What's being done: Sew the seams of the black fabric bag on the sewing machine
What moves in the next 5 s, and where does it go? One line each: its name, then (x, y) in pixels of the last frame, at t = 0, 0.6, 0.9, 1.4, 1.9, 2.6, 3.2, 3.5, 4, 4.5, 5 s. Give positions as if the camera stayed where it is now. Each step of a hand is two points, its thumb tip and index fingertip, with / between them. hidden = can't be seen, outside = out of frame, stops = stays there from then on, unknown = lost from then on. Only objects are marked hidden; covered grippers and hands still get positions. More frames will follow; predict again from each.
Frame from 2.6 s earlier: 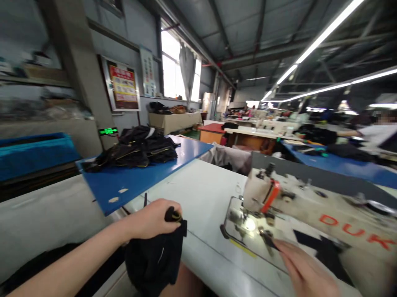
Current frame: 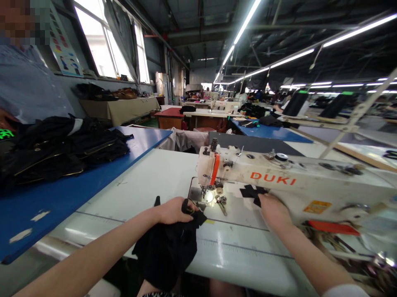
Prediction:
black fabric bag with zipper: (166, 247) (160, 246) (151, 247) (168, 227) (176, 224) (178, 224) (177, 227) (179, 227) (180, 225) (184, 215) (184, 213)
black fabric strip: (200, 218) (191, 217) (183, 214) (191, 205) hidden hidden hidden hidden hidden hidden hidden
left hand: (192, 219)/(199, 212) (184, 216)/(186, 213) (177, 216)/(179, 213) (189, 202)/(190, 200) (197, 201)/(195, 202) (199, 203)/(197, 202) (198, 203)/(194, 195) (198, 204)/(194, 199) (198, 202)/(196, 198) (202, 195)/(200, 190) (202, 195)/(201, 190)
right hand: (268, 201)/(261, 201) (224, 222)/(216, 212) (201, 235)/(194, 223) (207, 221)/(198, 213) (209, 217)/(202, 212) (210, 215)/(202, 210) (207, 215)/(201, 211) (208, 216)/(201, 211) (209, 212)/(202, 209) (211, 205)/(206, 203) (210, 203)/(207, 203)

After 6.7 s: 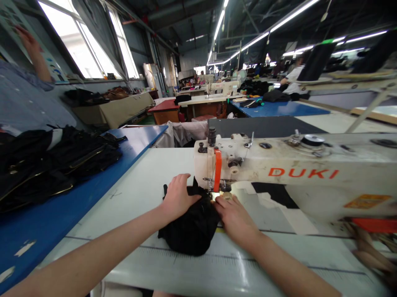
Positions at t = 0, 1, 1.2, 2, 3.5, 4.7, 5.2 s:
black fabric bag with zipper: (189, 223) (188, 222) (188, 222) (188, 220) (170, 248) (169, 239) (172, 239)
right hand: (220, 210)/(213, 208) (219, 209)/(211, 205) (218, 209)/(212, 207) (219, 209)/(213, 208) (204, 222)/(196, 220) (208, 228)/(203, 224) (209, 223)/(202, 219)

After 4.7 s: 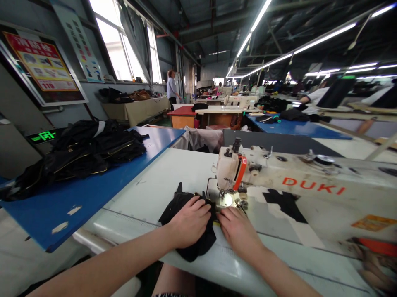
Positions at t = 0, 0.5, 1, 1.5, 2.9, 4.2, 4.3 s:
black fabric bag with zipper: (188, 224) (190, 225) (198, 219) (201, 214) (203, 212) stops
left hand: (209, 223)/(213, 216) (209, 218)/(213, 211) (217, 213)/(221, 206) (220, 207)/(223, 202) (220, 204)/(224, 200) stops
right hand: (222, 222)/(217, 218) (222, 219)/(216, 215) (228, 212)/(223, 211) (230, 208)/(225, 205) (231, 207)/(225, 204) (232, 209)/(226, 209) (232, 209)/(226, 208)

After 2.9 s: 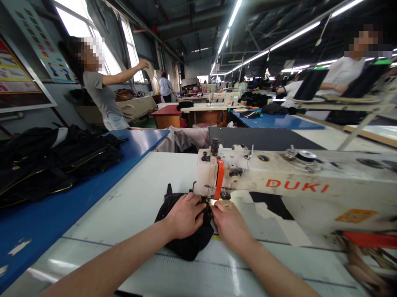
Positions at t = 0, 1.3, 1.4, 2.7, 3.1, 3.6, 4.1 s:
black fabric bag with zipper: (185, 224) (184, 223) (185, 222) (186, 215) (153, 237) (136, 258) outside
left hand: (203, 214)/(208, 207) (203, 213)/(208, 207) (203, 212)/(208, 206) (203, 204)/(206, 203) (168, 238)/(183, 225) (135, 272)/(142, 257) outside
right hand: (216, 214)/(210, 211) (217, 217)/(211, 217) (217, 217)/(211, 216) (218, 216)/(211, 213) (211, 227)/(199, 222) (170, 252)/(169, 238) outside/(150, 274)

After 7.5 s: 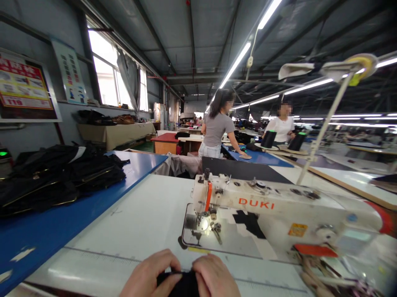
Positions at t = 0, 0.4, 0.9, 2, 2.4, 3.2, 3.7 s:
black fabric bag with zipper: (183, 285) outside outside outside (143, 239) (161, 243) (164, 238)
left hand: (173, 275)/(177, 278) (170, 270)/(173, 272) (172, 263)/(172, 268) (161, 264)/(163, 271) (174, 221)/(174, 222) (192, 230)/(192, 229) (192, 224)/(192, 225)
right hand: (202, 272)/(194, 277) (195, 271)/(195, 285) (195, 263)/(200, 281) (181, 281)/(186, 291) (170, 239)/(172, 243) (195, 248)/(194, 247) (198, 250)/(191, 248)

